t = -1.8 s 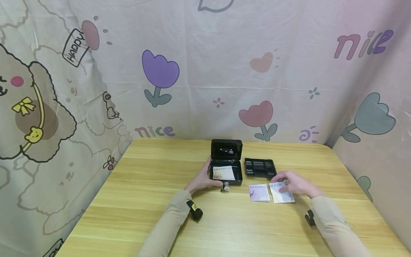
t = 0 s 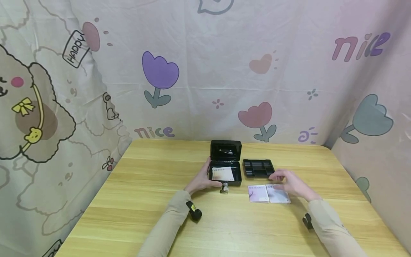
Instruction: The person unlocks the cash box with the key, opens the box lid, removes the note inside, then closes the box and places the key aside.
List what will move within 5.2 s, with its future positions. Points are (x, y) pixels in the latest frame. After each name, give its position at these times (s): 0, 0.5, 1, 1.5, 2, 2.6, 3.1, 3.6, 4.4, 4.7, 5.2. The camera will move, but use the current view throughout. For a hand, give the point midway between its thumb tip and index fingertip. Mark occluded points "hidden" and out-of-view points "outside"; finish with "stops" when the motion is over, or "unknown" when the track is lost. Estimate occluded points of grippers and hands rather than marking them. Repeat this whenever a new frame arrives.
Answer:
tan folded banknote: (223, 173) (223, 173) (223, 173) (223, 173) (223, 173) (222, 174) (222, 174) (223, 173) (225, 172) (229, 170) (245, 170)
right hand: (269, 186) (259, 176) (242, 170) (226, 170) (217, 173) (217, 175) (216, 175) (216, 172) (218, 167) (222, 162) (239, 163)

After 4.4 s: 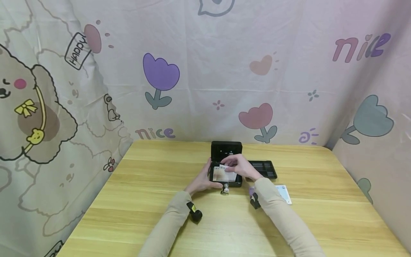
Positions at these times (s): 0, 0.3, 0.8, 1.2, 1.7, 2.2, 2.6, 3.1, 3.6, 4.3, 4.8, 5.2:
tan folded banknote: (226, 173) (229, 171) (246, 171) (267, 175) (289, 179) (301, 186) (303, 190) (301, 193) stops
right hand: (219, 168) (222, 163) (239, 164) (260, 168) (282, 171) (292, 179) (294, 184) (293, 189) (292, 192) (292, 191) (285, 181) (268, 174)

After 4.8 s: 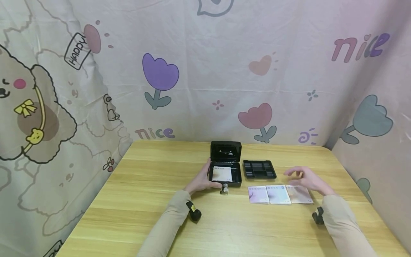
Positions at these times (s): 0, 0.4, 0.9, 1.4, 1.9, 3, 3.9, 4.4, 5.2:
right hand: (284, 181) (267, 174) (240, 169) (224, 168) (216, 170) (216, 174) (217, 172) (217, 172) (217, 168)

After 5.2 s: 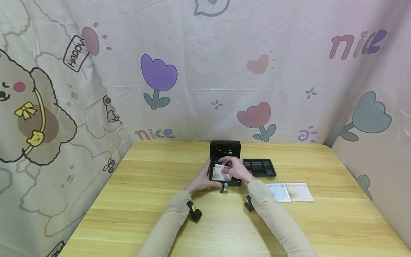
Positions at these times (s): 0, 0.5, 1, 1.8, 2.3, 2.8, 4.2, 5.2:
tan folded banknote: (223, 172) (224, 172) (223, 172) (225, 168) (231, 165) (253, 173) (319, 183) (322, 191)
right hand: (216, 168) (217, 166) (217, 166) (220, 160) (227, 157) (248, 165) (313, 177) (316, 186)

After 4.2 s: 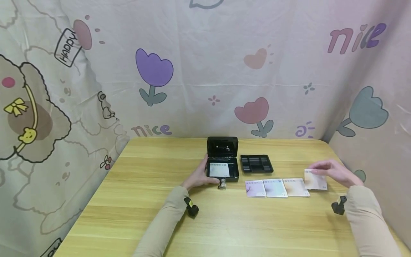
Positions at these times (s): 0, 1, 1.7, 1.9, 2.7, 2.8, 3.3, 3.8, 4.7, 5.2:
tan folded banknote: (315, 179) (319, 187) stops
right hand: (310, 173) (312, 182) (311, 184) (311, 184) (307, 182) (304, 180) (279, 169) (246, 169) (214, 168) (211, 168)

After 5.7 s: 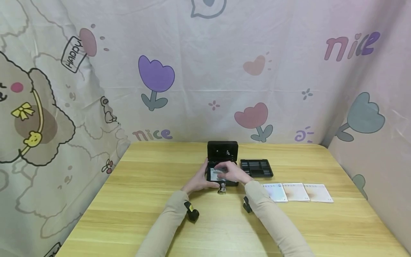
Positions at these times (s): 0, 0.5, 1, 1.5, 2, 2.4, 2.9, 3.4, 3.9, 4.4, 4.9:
pale green folded banknote: (219, 174) (219, 175) (219, 175) (219, 175) (219, 174) (219, 174) (220, 173) (222, 169) (225, 172) (237, 185) (256, 199)
right hand: (212, 174) (212, 174) (212, 174) (212, 174) (213, 174) (212, 172) (213, 170) (216, 164) (220, 165) (232, 178) (248, 192)

